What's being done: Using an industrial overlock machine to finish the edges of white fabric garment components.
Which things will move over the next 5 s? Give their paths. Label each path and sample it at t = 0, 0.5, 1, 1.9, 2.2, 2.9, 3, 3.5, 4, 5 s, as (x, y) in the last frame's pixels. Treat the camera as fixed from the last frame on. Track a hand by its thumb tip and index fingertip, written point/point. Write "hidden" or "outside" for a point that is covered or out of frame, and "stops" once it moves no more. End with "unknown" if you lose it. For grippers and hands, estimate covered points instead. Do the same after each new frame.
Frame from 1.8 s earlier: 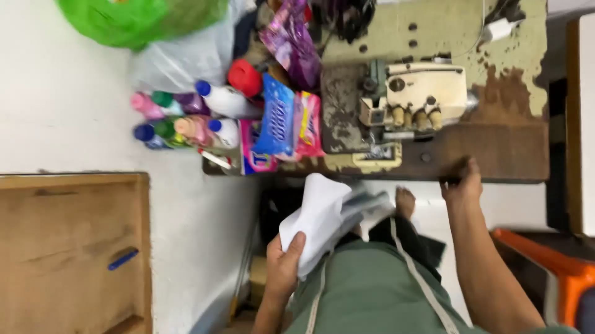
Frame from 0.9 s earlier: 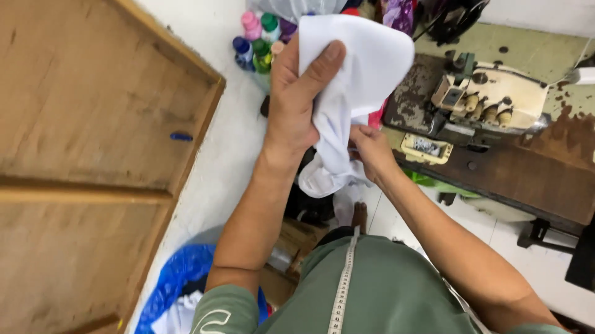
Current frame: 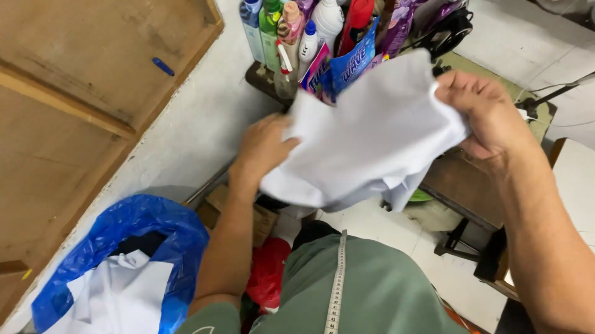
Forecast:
white fabric piece: (367, 139) (400, 193) (369, 180) (383, 132) (386, 131) (386, 130) (386, 131) (387, 130) (389, 129) (386, 133)
left hand: (299, 139)/(292, 120) (391, 161)/(390, 155) (345, 149)/(347, 147) (408, 113)/(407, 110) (410, 113)/(407, 109) (414, 101)/(415, 99) (415, 101)/(416, 99) (413, 103)/(415, 101) (414, 101)/(416, 100) (385, 144)/(372, 133)
right hand: (437, 99)/(428, 96) (428, 158)/(422, 164) (368, 146)/(361, 142) (399, 128)/(391, 134) (401, 127)/(393, 134) (410, 127)/(399, 138) (407, 127)/(397, 135) (403, 129)/(397, 134) (404, 126)/(398, 131) (396, 142)/(394, 143)

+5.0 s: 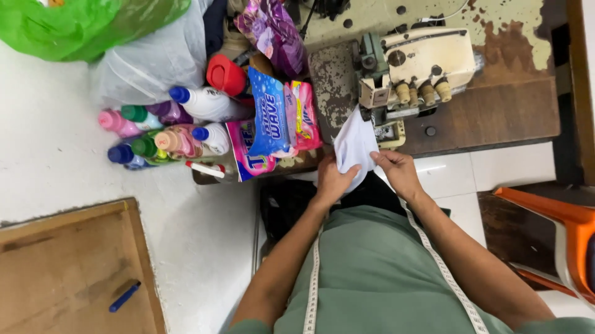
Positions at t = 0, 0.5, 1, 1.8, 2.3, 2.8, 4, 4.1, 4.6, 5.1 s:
white fabric piece: (355, 148) (351, 152) (351, 150) (348, 142) (346, 134) (343, 134) stops
left hand: (363, 164)/(342, 154) (344, 158)/(337, 168) (342, 156)/(337, 169) (341, 146)/(333, 158) (343, 136)/(335, 146) (348, 161)/(335, 160) (336, 158)/(332, 161) (353, 155)/(341, 159) (365, 163)/(343, 155) (354, 159)/(338, 149)
right hand: (373, 153)/(371, 155) (377, 154)/(373, 158) (376, 152)/(374, 155) (372, 144)/(369, 145) (371, 136)/(368, 140) (363, 145)/(364, 142) (357, 170)/(360, 170) (350, 182)/(353, 180) (372, 147)/(369, 150) (369, 139)/(364, 144)

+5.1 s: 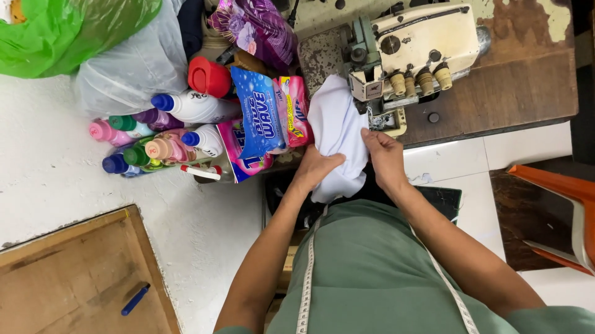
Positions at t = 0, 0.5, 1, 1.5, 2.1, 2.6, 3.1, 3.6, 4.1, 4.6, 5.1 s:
left hand: (349, 156)/(334, 145) (339, 148)/(320, 134) (339, 139)/(326, 136) (343, 145)/(329, 137) (346, 148)/(333, 142) (339, 151)/(330, 147) (337, 146)/(331, 145) (339, 142)/(330, 144) (334, 158)/(328, 147) (332, 161)/(337, 144) (329, 159)/(330, 138)
right hand: (367, 132)/(362, 137) (364, 135)/(362, 140) (364, 128)/(362, 137) (360, 139)/(365, 135) (365, 142)/(364, 144) (364, 136)/(363, 139) (361, 135)/(363, 135) (360, 131)/(359, 137) (348, 148)/(348, 148) (361, 146)/(352, 147) (363, 130)/(359, 139)

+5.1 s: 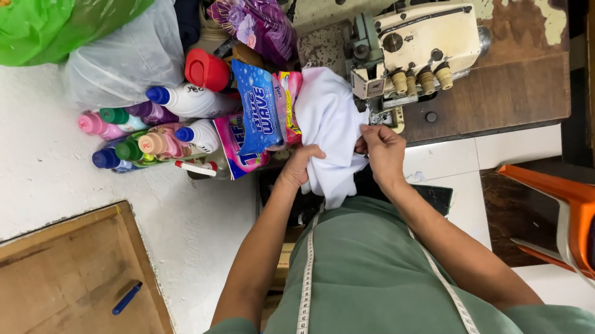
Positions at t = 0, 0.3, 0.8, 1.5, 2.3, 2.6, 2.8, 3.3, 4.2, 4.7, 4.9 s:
left hand: (328, 156)/(329, 134) (330, 156)/(329, 137) (321, 140)/(309, 128) (332, 141)/(314, 137) (332, 143)/(325, 147) (335, 144)/(322, 140) (326, 140)/(313, 136) (337, 147)/(321, 138) (328, 147)/(324, 140) stops
right hand: (363, 127)/(359, 136) (355, 130)/(353, 139) (364, 124)/(359, 134) (358, 135)/(355, 136) (358, 142)/(359, 143) (371, 135)/(364, 134) (366, 138)/(362, 135) (372, 139)/(364, 143) (362, 133)/(360, 136) stops

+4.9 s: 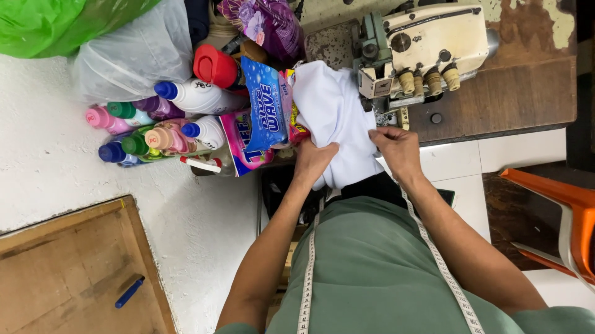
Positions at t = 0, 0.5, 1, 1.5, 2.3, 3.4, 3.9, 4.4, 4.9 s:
white fabric piece: (337, 124) (339, 128) (338, 133) (338, 133) (338, 128) (338, 117) (342, 113) (341, 108) (342, 102)
left hand: (335, 147)/(327, 140) (362, 141)/(329, 135) (344, 162)/(332, 144) (341, 160)/(328, 145) (359, 151)/(340, 137) (350, 140)/(333, 131) (352, 132)/(335, 122) (351, 131)/(331, 116) (349, 122)/(330, 104)
right hand: (372, 132)/(371, 130) (378, 135)/(372, 134) (369, 152)/(364, 148) (373, 141)/(370, 143) (370, 131)/(366, 136) (369, 139)/(366, 141) (366, 135)/(363, 139) (366, 131)/(364, 134) (366, 129)/(365, 134)

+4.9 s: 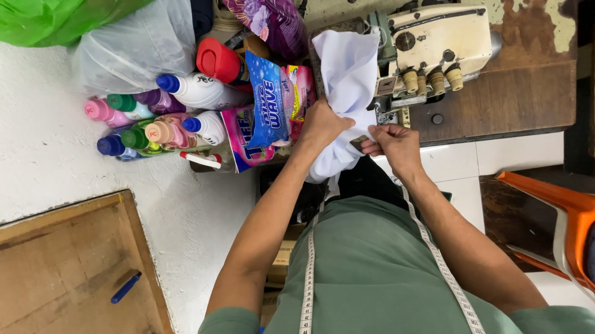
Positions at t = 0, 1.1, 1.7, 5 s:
white fabric piece: (346, 100) (349, 91) (334, 87) (422, 84)
left hand: (352, 121)/(333, 103) (341, 92)/(334, 89) (344, 69)/(329, 68) (432, 173)/(416, 156)
right hand: (369, 128)/(368, 133) (374, 113)/(374, 132) (385, 129)/(379, 144) unknown

